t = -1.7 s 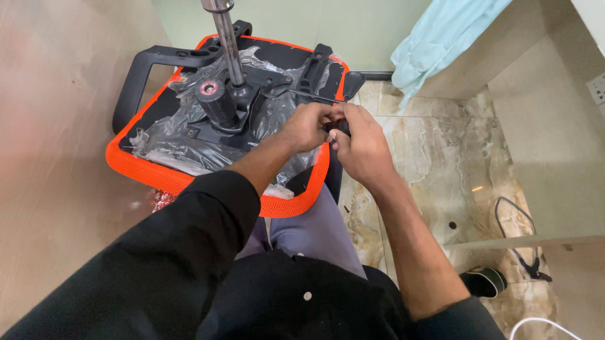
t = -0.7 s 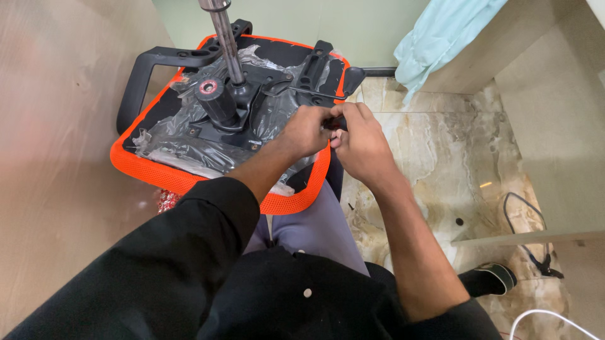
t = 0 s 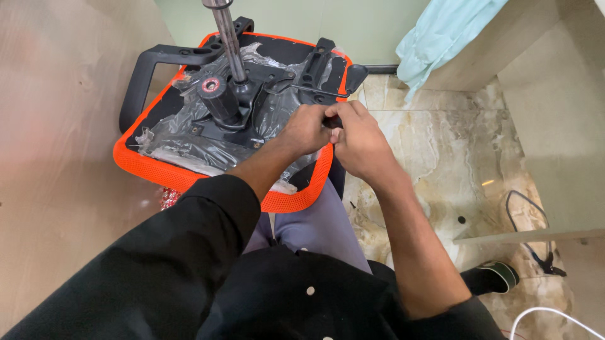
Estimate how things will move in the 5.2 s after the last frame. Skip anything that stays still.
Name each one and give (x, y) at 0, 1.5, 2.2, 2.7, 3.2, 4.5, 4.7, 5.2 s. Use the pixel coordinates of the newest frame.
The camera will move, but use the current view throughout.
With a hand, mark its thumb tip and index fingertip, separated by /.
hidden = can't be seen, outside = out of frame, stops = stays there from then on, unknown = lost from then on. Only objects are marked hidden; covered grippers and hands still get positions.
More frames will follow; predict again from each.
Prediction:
black and red screwdriver: (333, 122) (336, 119) (324, 112) (313, 104) (304, 96) (303, 95) (302, 96) (294, 94)
left hand: (336, 134)/(334, 122) (335, 124)/(338, 111) (294, 150)/(296, 142) (263, 153)/(261, 148) (245, 151)/(234, 133) (243, 119)/(216, 105) (248, 123)/(222, 112) (255, 145)/(249, 138)
right hand: (338, 134)/(328, 113) (323, 120)/(328, 109) (317, 101)/(334, 78) (306, 110)/(322, 71) (296, 111)/(309, 72) (297, 111)/(306, 73) (298, 111)/(304, 73) (289, 108)/(291, 69)

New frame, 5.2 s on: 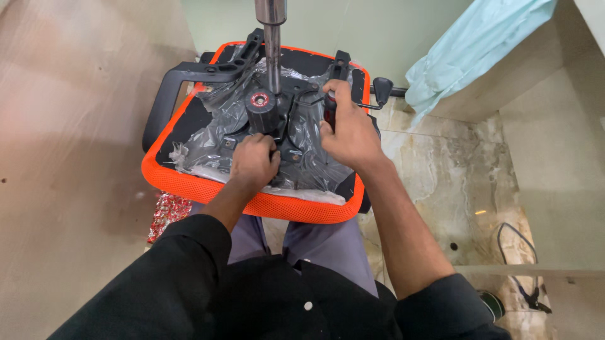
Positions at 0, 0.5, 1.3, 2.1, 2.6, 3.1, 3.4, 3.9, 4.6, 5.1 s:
black and red screwdriver: (330, 110) (331, 115) (329, 118) (322, 117) (324, 125) (325, 130) (326, 132) (328, 139) (330, 146) (322, 137)
left hand: (278, 153)/(272, 145) (291, 162)/(292, 152) (289, 165)/(290, 157) (300, 157)/(299, 147) (298, 157)/(300, 148) (299, 157)/(300, 149) stops
right hand: (323, 123)/(331, 85) (320, 117)/(343, 87) (316, 119)/(345, 88) (309, 127)/(326, 98) (312, 132)/(329, 94) (314, 137)/(326, 114) (317, 137)/(326, 112) (319, 142)/(326, 119) (317, 145)/(339, 133) (312, 141)/(327, 124)

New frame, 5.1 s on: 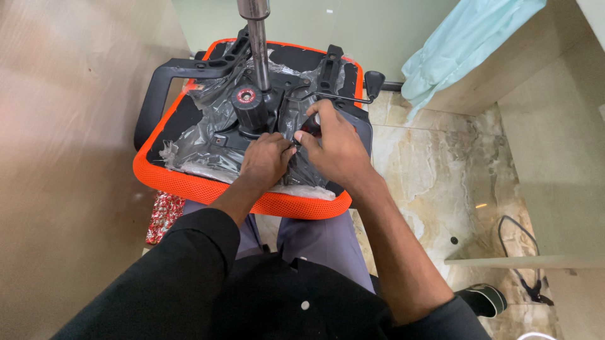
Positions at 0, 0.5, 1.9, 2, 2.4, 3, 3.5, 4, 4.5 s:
right hand: (299, 132)/(314, 114) (302, 130)/(313, 101) (308, 134)/(316, 105) (308, 133)/(317, 105) (301, 127)/(320, 104) (306, 126)/(324, 108) (306, 129)/(322, 106) (314, 131)/(322, 104) (312, 133)/(320, 98)

